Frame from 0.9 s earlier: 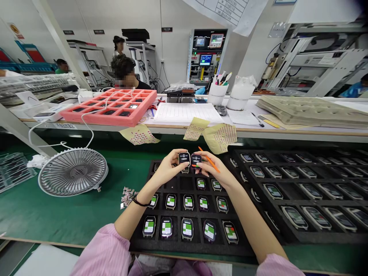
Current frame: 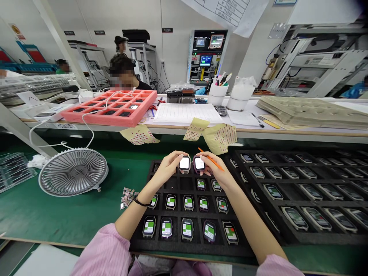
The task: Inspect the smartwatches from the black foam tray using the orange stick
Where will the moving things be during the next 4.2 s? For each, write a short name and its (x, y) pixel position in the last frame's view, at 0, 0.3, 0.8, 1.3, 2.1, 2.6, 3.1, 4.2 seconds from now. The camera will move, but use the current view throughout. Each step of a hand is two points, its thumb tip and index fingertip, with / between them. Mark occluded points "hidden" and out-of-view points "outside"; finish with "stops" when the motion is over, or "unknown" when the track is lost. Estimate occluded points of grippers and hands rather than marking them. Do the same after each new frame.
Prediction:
left hand: (186, 154)/(189, 157) (188, 161)/(190, 153) (188, 158)/(188, 156) (191, 164)/(189, 158) (186, 157)/(189, 157) (190, 164)/(187, 155) (187, 156)/(184, 159) (186, 157)/(187, 151)

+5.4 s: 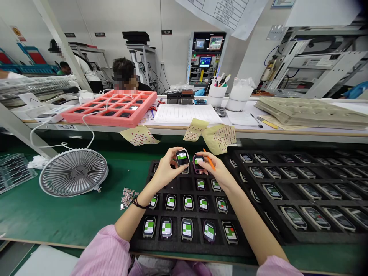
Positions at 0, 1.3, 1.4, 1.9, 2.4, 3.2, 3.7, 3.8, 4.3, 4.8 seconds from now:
orange stick: (209, 160) (212, 171) (212, 171) (212, 175) (245, 184) (245, 187) (238, 186) (238, 181) (208, 166) (209, 164)
silver smartwatch: (182, 158) (193, 173) (193, 173) (192, 176) (191, 172) (192, 172) (191, 171) (192, 170) (191, 168) (190, 166)
purple smartwatch: (198, 162) (200, 170) (200, 169) (200, 173) (198, 170) (199, 170) (197, 167) (199, 169) (199, 166) (197, 165)
left hand: (188, 165)/(184, 151) (193, 179)/(200, 165) (193, 178)/(200, 165) (194, 180)/(201, 167) (193, 181)/(198, 163) (194, 180)/(198, 163) (192, 179)/(198, 162) (192, 178)/(198, 161) (196, 178)/(196, 160) (195, 175)/(194, 159)
right hand: (196, 162)/(195, 156) (198, 174)/(187, 164) (197, 175)/(188, 164) (194, 180)/(186, 163) (243, 173)/(217, 182) (240, 175)/(213, 182) (231, 174)/(209, 181) (235, 168)/(211, 173) (192, 171)/(205, 169) (197, 164)/(209, 168)

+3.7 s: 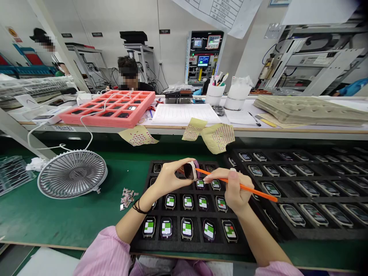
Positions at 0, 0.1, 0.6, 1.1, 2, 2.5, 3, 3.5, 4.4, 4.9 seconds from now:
orange stick: (237, 185) (237, 180) (207, 166) (208, 163) (191, 178) (222, 177) (219, 177) (216, 167) (207, 155) (208, 155)
silver smartwatch: (190, 171) (191, 170) (190, 168) (188, 166) (171, 181) stops
purple smartwatch: (196, 166) (198, 169) (197, 166) (196, 164) (185, 183) stops
purple smartwatch: (200, 184) (200, 184) (200, 184) (200, 184) (200, 184) (200, 183) (200, 184) (196, 171) (184, 165) (186, 166)
silver smartwatch: (216, 185) (216, 185) (216, 185) (216, 185) (216, 185) (215, 185) (214, 184) (212, 171) (197, 158) (198, 160)
left hand: (191, 178)/(197, 162) (191, 178)/(196, 161) (195, 178)/(195, 160) (194, 175)/(193, 159) (172, 188)/(173, 177) (202, 182)/(200, 181) (203, 177)/(203, 180) (198, 163)/(198, 168) (187, 162)/(191, 157) (189, 162)/(192, 157)
right hand: (230, 173)/(208, 180) (233, 167)/(210, 172) (191, 171)/(204, 169) (195, 164)/(208, 167) (182, 179)/(190, 181) (214, 178)/(214, 179) (213, 178)/(212, 180) (213, 169)/(211, 164) (198, 158)/(195, 152) (198, 158)/(194, 154)

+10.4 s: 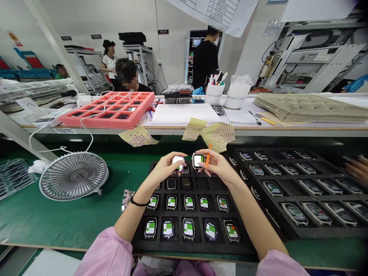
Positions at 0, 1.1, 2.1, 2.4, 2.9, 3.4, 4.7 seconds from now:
orange stick: (208, 156) (210, 156) (209, 156) (210, 155) (207, 154) hidden (203, 167)
purple smartwatch: (178, 163) (181, 163) (182, 162) (182, 162) (179, 157) (189, 167) (194, 176)
silver smartwatch: (198, 160) (203, 159) (203, 160) (205, 160) (199, 160) (196, 163) (201, 171)
left hand: (187, 161)/(187, 157) (186, 161)/(188, 154) (187, 168)/(187, 150) (185, 163)/(187, 151) (185, 165)/(181, 149) (192, 173)/(195, 159) (194, 179)/(201, 165)
right hand: (198, 163)/(196, 154) (201, 156)/(199, 153) (201, 156)/(200, 153) (201, 154)/(202, 154) (197, 165)/(196, 154) (195, 159)/(190, 158) (196, 178)/(187, 166)

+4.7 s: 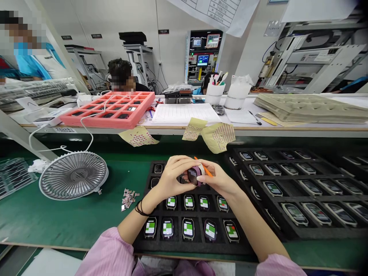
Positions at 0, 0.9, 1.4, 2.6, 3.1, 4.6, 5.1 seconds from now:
orange stick: (204, 167) (244, 175) (247, 177) (213, 164) (211, 163) (230, 182) (227, 183)
purple smartwatch: (194, 176) (190, 170) (192, 171) (191, 169) (190, 166) (199, 181) (199, 181)
silver smartwatch: (201, 171) (196, 167) (199, 168) (198, 165) (197, 163) (218, 186) (211, 180)
left hand: (194, 178)/(201, 165) (192, 176)/(195, 158) (191, 178)/(197, 159) (197, 178)/(196, 158) (196, 175)/(193, 157) (175, 179)/(173, 173) (148, 200)/(152, 191)
right hand: (196, 178)/(187, 166) (241, 170)/(217, 173) (243, 170)/(219, 176) (196, 168)/(212, 169) (198, 163)/(210, 169) (219, 184)/(228, 188) (215, 185)/(223, 186)

